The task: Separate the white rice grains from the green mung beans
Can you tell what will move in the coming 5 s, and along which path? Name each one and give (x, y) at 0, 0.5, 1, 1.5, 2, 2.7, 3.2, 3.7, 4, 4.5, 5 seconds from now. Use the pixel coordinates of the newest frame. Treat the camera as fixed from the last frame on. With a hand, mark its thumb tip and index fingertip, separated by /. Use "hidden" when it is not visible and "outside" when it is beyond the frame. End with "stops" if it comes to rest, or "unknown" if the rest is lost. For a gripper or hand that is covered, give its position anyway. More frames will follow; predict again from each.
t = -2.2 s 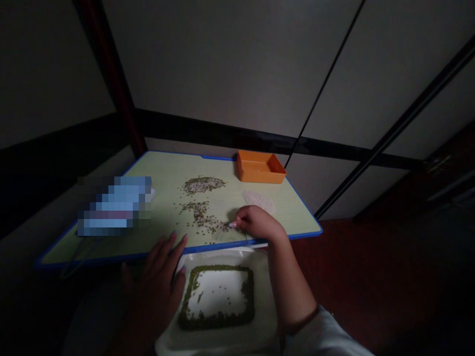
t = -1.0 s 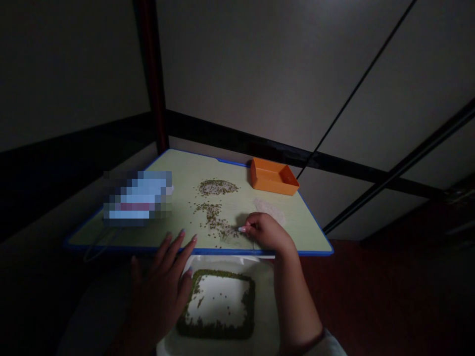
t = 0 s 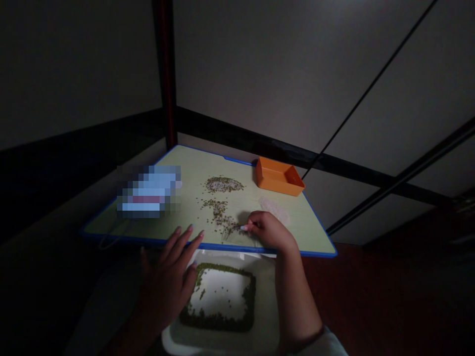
clear plastic spoon: (237, 229) (244, 222) (248, 230) (250, 225) (254, 220) (256, 223) (260, 218) (252, 220) (262, 215) (266, 213) (268, 209)
left hand: (190, 261)/(203, 237) (189, 259)/(202, 236) (185, 259)/(198, 233) (183, 257)/(195, 233) (185, 253)/(193, 233) (187, 254)/(194, 234) stops
right hand: (243, 228)/(250, 235) (249, 223)/(255, 231) (255, 229)/(260, 236) (259, 227)/(261, 226) (263, 221)/(263, 224) (265, 228)/(267, 228) (269, 221)/(271, 225) (260, 224)/(263, 227) (269, 223)/(272, 223) (272, 214)/(274, 219) (274, 212)/(275, 216)

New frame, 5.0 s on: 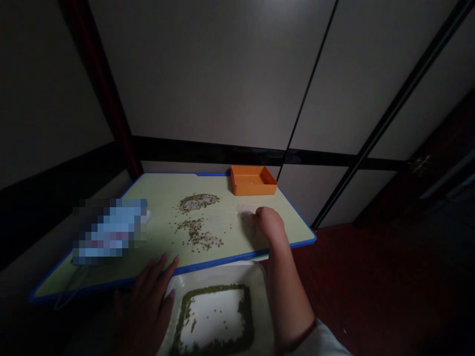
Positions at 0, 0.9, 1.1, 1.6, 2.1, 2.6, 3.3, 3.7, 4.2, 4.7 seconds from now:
clear plastic spoon: (247, 215) (248, 215) (246, 216) (242, 217) (239, 217) (236, 217) (220, 212) (206, 215) (194, 226) (208, 220)
right hand: (253, 216)/(255, 220) (252, 218)/(254, 223) (251, 218)/(253, 223) (246, 219)/(248, 225) (244, 220)/(246, 225) (240, 220)/(244, 225) (225, 214)/(227, 218) (210, 215)/(214, 218) (198, 226)/(202, 226) (216, 220)/(216, 221)

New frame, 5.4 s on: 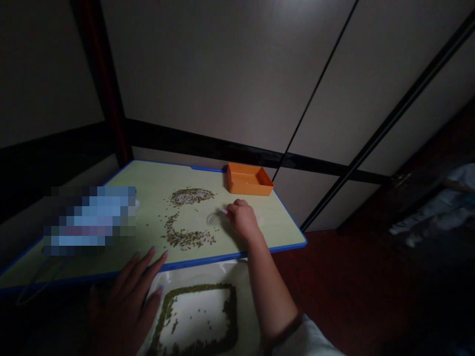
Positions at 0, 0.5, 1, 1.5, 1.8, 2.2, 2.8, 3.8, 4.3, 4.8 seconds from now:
clear plastic spoon: (218, 213) (222, 222) (229, 225) (228, 228) (226, 230) (225, 235) (225, 230) (222, 228) (222, 233) (231, 226)
right hand: (225, 211)/(225, 214) (230, 218)/(228, 221) (237, 223)/(235, 226) (237, 225)/(234, 229) (236, 228)/(233, 234) (232, 230)/(232, 236) (233, 227)/(236, 236) (231, 226)/(234, 235) (229, 233)/(231, 241) (240, 225)/(240, 230)

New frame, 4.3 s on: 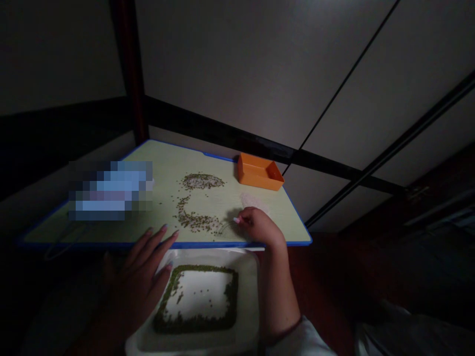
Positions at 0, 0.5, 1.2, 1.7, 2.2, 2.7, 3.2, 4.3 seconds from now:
clear plastic spoon: (229, 221) (238, 215) (229, 223) (234, 221) (230, 225) (234, 221) (235, 220) (230, 221)
right hand: (236, 221)/(238, 230) (247, 215)/(246, 220) (237, 223)/(237, 230) (243, 221)/(244, 227) (238, 224)/(239, 232) (245, 222)/(245, 228) (246, 221)/(246, 226) (240, 221)/(240, 225)

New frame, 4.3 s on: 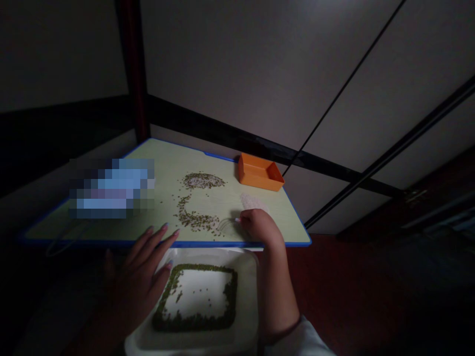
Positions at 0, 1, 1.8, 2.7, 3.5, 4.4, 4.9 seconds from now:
clear plastic spoon: (230, 221) (231, 224) (231, 225) (229, 225) (230, 223) (240, 209) (240, 217)
right hand: (240, 221)/(240, 225) (240, 224)/(241, 230) (239, 224)/(238, 230) (237, 225)/(238, 233) (237, 222)/(238, 229) (247, 211)/(247, 216) (250, 218)/(250, 223)

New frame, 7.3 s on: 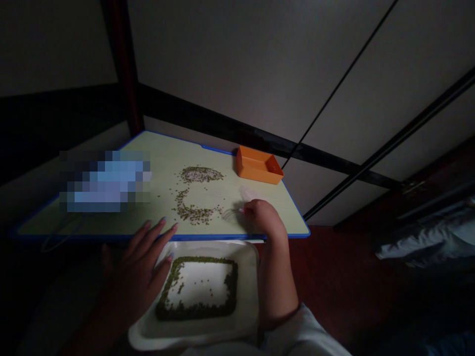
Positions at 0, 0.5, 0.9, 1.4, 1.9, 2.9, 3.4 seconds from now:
clear plastic spoon: (234, 211) (241, 206) (238, 205) (235, 210) (236, 210) (238, 202) (248, 195)
right hand: (243, 211)/(243, 216) (251, 208)/(250, 212) (247, 207)/(247, 211) (245, 210)/(245, 215) (245, 210)/(244, 215) (246, 204)/(247, 209) (256, 195)/(255, 201)

